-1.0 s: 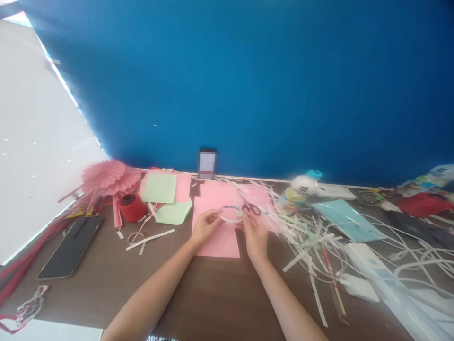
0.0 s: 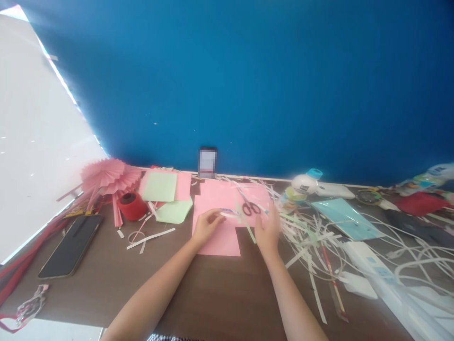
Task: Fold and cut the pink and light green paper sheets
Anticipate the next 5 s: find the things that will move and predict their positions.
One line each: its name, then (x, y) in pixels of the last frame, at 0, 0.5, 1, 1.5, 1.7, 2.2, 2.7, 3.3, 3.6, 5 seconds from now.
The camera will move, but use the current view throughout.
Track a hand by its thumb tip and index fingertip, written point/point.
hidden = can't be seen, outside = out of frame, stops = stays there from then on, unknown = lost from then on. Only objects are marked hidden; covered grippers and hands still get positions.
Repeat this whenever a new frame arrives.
thin roll of double-sided tape: (228, 214) (228, 217) (228, 217) (226, 218) (225, 215) (228, 218) (232, 222) (273, 222) (268, 225) hidden
narrow light green paper strip: (252, 235) (252, 235) (252, 235) (252, 235) (252, 235) (252, 235) (252, 235) (252, 235) (252, 235) (230, 220)
left hand: (223, 217)/(224, 211) (224, 219)/(225, 212) (223, 219)/(224, 212) (223, 222)/(225, 216) (223, 222)/(225, 217) (222, 221)/(224, 215) (222, 219)/(224, 218) (227, 225)/(229, 218) (242, 204)/(236, 202) (216, 207)/(216, 205)
right hand: (258, 214)/(261, 202) (239, 221)/(237, 218) (238, 222)/(236, 219) (236, 221)/(234, 219) (236, 222)/(234, 219) (243, 224)/(236, 219) (241, 220)/(242, 218) (292, 214)/(287, 215) (290, 216)/(286, 217) unknown

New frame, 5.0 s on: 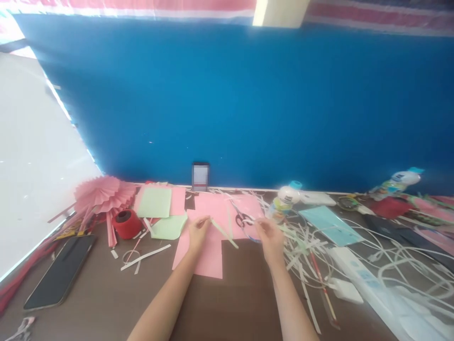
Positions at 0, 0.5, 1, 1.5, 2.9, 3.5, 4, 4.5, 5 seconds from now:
thin roll of double-sided tape: hidden (240, 229) (228, 233) (227, 230) (221, 228) (221, 227) (239, 225) (237, 226) (233, 228)
narrow light green paper strip: (224, 233) (221, 221) (217, 218) stops
left hand: (210, 221)/(211, 218) (212, 217)/(209, 211) (214, 217)/(213, 213) (214, 216)/(214, 213) (209, 212)/(214, 213) (207, 212)/(212, 211) (206, 211)/(211, 212) (206, 211)/(211, 212) (218, 220)/(218, 212)

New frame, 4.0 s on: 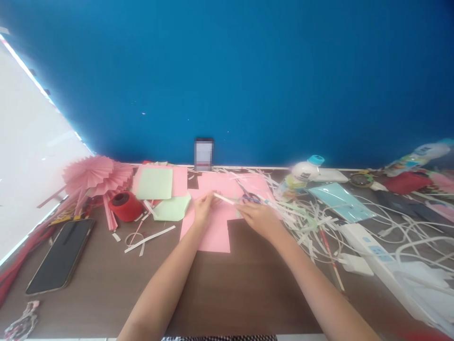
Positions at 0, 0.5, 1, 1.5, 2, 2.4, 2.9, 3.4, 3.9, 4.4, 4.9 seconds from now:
thin roll of double-sided tape: (248, 205) (247, 206) (243, 208) (257, 197) (255, 187) (254, 184) (255, 181) (254, 172) (245, 204) (251, 206) (241, 216)
narrow light green paper strip: (226, 200) (225, 199) (225, 197) (230, 217) (227, 219) (227, 219) (226, 218) (227, 222) (228, 215) (228, 220) (227, 217)
left hand: (212, 192)/(217, 192) (212, 191)/(217, 192) (226, 201)/(225, 192) (226, 201)/(229, 201) (226, 203)/(231, 203) (226, 203)/(231, 204) (226, 203)/(231, 205) (226, 203)/(230, 204) (226, 200)/(224, 198) (224, 201)/(226, 197) (223, 200)/(223, 194)
right hand: (243, 208)/(234, 209) (243, 207)/(233, 206) (241, 204)/(234, 202) (246, 189)/(243, 194) (242, 179)/(247, 187) (244, 175)/(247, 181) (246, 170)/(246, 175) (250, 155)/(248, 155) (256, 193)/(251, 196) (253, 204)/(251, 200) (244, 210)/(244, 209)

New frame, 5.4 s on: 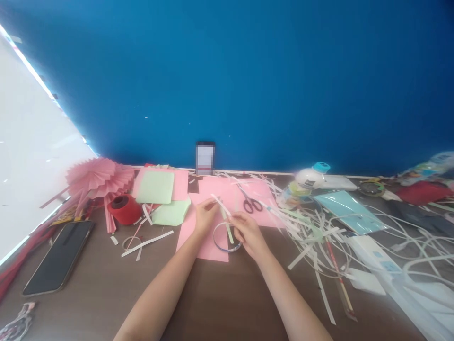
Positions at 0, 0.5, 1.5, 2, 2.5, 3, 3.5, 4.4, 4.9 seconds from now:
thin roll of double-sided tape: (227, 237) (228, 237) (228, 241) (228, 240) (228, 241) (230, 245) (237, 237) (235, 234) (232, 237)
narrow light green paper strip: (227, 225) (225, 210) (224, 212) (223, 211) (224, 218) (224, 223) (221, 221) (229, 214) (228, 211)
left hand: (220, 205)/(221, 198) (213, 198)/(218, 196) (213, 197)/(214, 193) (212, 197)/(214, 194) (212, 197)/(212, 194) (215, 199)/(217, 196) (219, 202)/(218, 196) (217, 201)/(215, 197) (220, 203)/(219, 200)
right hand: (230, 217)/(231, 218) (231, 216)/(232, 218) (227, 219)/(229, 221) (227, 219)/(229, 220) (227, 219)/(228, 221) (229, 219)/(228, 224) (242, 214)/(245, 221) (242, 215)/(246, 220) (237, 218)/(241, 224)

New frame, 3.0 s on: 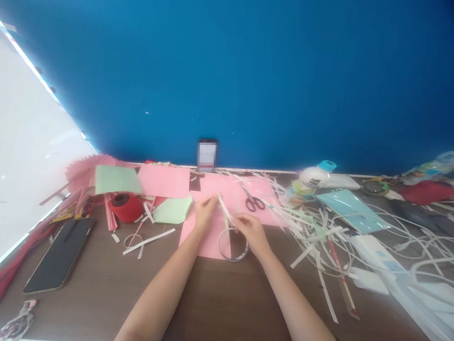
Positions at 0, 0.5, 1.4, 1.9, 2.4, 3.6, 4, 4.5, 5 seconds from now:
thin roll of double-sided tape: (233, 244) (240, 236) (238, 233) (235, 236) (239, 233) stops
narrow light green paper strip: (226, 222) (223, 219) (231, 212) stops
right hand: (232, 218)/(231, 223) (245, 213)/(248, 220) (246, 213)/(249, 219) (240, 217)/(244, 223) (242, 214)/(245, 220) (239, 213)/(243, 219) stops

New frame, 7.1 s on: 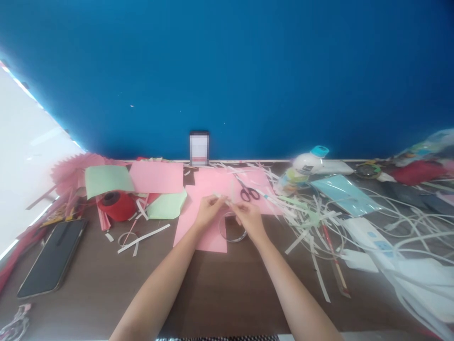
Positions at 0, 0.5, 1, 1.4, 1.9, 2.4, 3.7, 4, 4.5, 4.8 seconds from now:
thin roll of double-sided tape: (233, 227) (230, 223) (246, 208) stops
narrow light green paper strip: (228, 201) (224, 200) (224, 196) (224, 197) (218, 193) stops
left hand: (225, 198)/(228, 201) (214, 192)/(218, 194) (208, 190)/(212, 193) (206, 187)/(210, 189) (213, 188)/(218, 185) (225, 199)/(222, 184) (214, 189)/(221, 189) (213, 188)/(219, 189) (218, 192)/(221, 190) (216, 191)/(221, 188)
right hand: (231, 203)/(234, 213) (229, 208)/(232, 199) (244, 206)/(241, 202) (247, 207)/(240, 204) (241, 207)/(238, 202) (239, 206)/(237, 202) stops

